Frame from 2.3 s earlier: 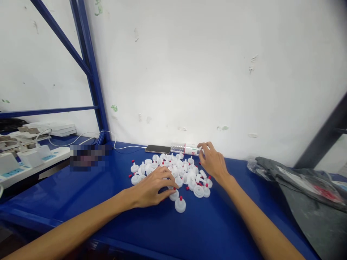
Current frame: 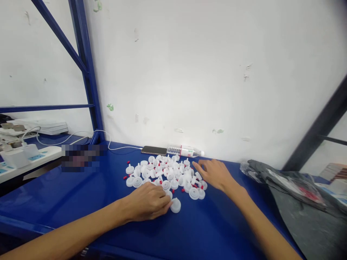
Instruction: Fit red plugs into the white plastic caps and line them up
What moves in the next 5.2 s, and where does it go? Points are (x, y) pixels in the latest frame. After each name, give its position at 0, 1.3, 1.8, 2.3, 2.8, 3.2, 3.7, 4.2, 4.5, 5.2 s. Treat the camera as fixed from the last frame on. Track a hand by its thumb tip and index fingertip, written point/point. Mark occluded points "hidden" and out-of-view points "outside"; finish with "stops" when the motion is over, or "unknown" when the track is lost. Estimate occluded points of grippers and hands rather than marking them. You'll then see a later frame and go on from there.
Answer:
left hand: (170, 205)/(161, 211) (163, 166)/(161, 162) (166, 164)/(163, 161) (167, 164)/(164, 162) (168, 165)/(165, 163) (167, 165)/(165, 163) (168, 165)/(165, 163) (165, 162)/(163, 160) (141, 146)/(138, 142) (137, 149)/(133, 142)
right hand: (195, 161)/(202, 171) (203, 182)/(204, 188) (205, 186)/(204, 186) (203, 179)/(205, 181) (202, 173)/(204, 177) (203, 194)/(202, 194) (202, 176)/(203, 180) (208, 162)/(212, 172) (211, 162)/(212, 167) (212, 159)/(211, 155)

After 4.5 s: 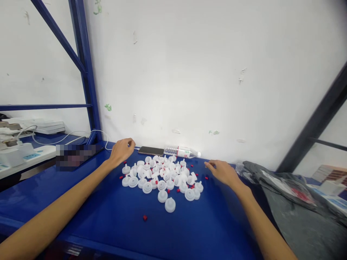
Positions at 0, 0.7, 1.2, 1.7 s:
right hand: (206, 163)/(207, 168) (207, 160)/(207, 156) (208, 157)/(208, 160) (202, 162)/(202, 176)

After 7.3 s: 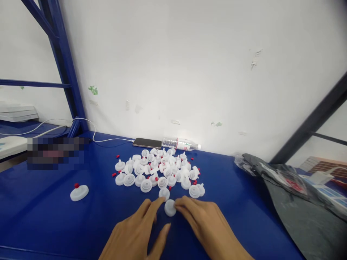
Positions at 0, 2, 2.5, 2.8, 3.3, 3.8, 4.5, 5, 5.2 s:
white plastic cap: (170, 208) (88, 197) stops
white plastic cap: (194, 191) (190, 202) (150, 220) (151, 223) (151, 223) (143, 223) (80, 183) stops
white plastic cap: (164, 194) (164, 194) (164, 194) (164, 194) (164, 194) (164, 194) (161, 207) (156, 225) (157, 225)
small red plug: (170, 188) (170, 188) (170, 188) (165, 193) (156, 204) (144, 217) hidden hidden hidden
right hand: (179, 207)/(177, 214) (189, 200)/(191, 201) (175, 213)/(170, 204) (174, 188)/(170, 186) (164, 206)/(160, 207) (152, 220)/(148, 211) (163, 212)/(161, 205) (155, 232)/(155, 220) (156, 233)/(157, 222)

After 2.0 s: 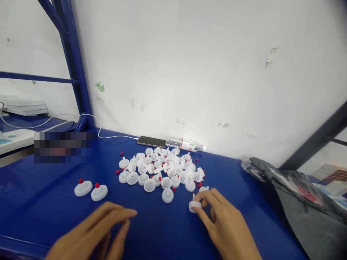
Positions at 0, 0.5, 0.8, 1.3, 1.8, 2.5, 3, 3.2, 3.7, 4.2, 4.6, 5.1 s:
white plastic cap: (195, 206) (153, 222) (154, 224) (154, 224) (147, 224) (85, 179) stops
white plastic cap: (168, 195) (168, 195) (168, 195) (168, 195) (168, 195) (164, 209) (158, 227) (160, 227) (160, 228) (161, 229) (160, 228) (162, 232)
small red plug: (174, 190) (174, 190) (169, 195) (160, 205) (148, 218) hidden hidden hidden hidden (84, 171) stops
small red plug: (118, 172) (118, 172) (118, 172) (118, 172) (118, 172) (118, 172) hidden hidden hidden hidden (151, 212) (131, 197)
right hand: (194, 203)/(195, 204) (179, 216)/(174, 206) (178, 190)/(173, 187) (169, 208)/(164, 209) (155, 222)/(151, 212) (166, 214)/(164, 206) (158, 235)/(158, 222) (159, 237)/(159, 224) (160, 236)/(160, 227) (161, 235)/(161, 226) (161, 235)/(160, 226) (162, 235)/(164, 231)

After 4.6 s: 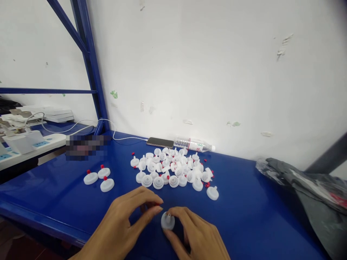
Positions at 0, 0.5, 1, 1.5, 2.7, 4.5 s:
white plastic cap: (168, 221) (169, 224) (139, 197) (121, 178) stops
white plastic cap: (213, 193) (213, 193) (213, 193) hidden (187, 220) (113, 177)
white plastic cap: (197, 185) (197, 185) (197, 185) (197, 185) (197, 185) (185, 208)
small red plug: (158, 204) (140, 190) (127, 179) (117, 171) stops
small red plug: (208, 185) (208, 185) (208, 185) (208, 185) (206, 183) (111, 171)
left hand: (160, 205)/(164, 207) (172, 212)/(178, 218) (140, 189)/(144, 190) (118, 171)/(119, 163) (181, 227)/(192, 215) (170, 229)/(171, 195)
right hand: (168, 227)/(167, 219) (169, 227)/(171, 225) (171, 226)/(173, 219) (204, 202)/(202, 192) (209, 188)/(206, 192) (189, 199)/(188, 204)

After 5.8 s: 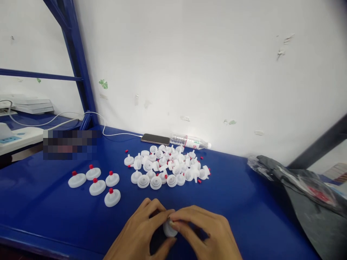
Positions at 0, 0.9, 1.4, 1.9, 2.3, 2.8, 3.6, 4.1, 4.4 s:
white plastic cap: (170, 227) (117, 205) (112, 189) stops
white plastic cap: (181, 180) (181, 180) (167, 197) (149, 218) (153, 215) (154, 219) (149, 213) (112, 185) (110, 185)
small red plug: (170, 220) (116, 198) (111, 183) (110, 184) (110, 184) (110, 184) (110, 184) hidden hidden
small red plug: hidden hidden hidden (167, 182) (167, 180) (161, 189) (150, 207) (111, 179) (109, 178)
left hand: (168, 232)/(180, 219) (122, 207)/(123, 196) (111, 192)/(108, 174) (157, 219)/(162, 209) (151, 221)/(161, 203) (149, 224)/(156, 195) (142, 215)/(149, 190) (112, 188)/(110, 171) (111, 189)/(107, 170)
right hand: (175, 221)/(167, 220) (195, 205)/(188, 201) (174, 183)/(174, 177) (164, 222)/(158, 205) (172, 180)/(172, 182) (164, 199)/(158, 195) (159, 214)/(155, 200) (152, 173)/(147, 169) (131, 166)/(137, 160)

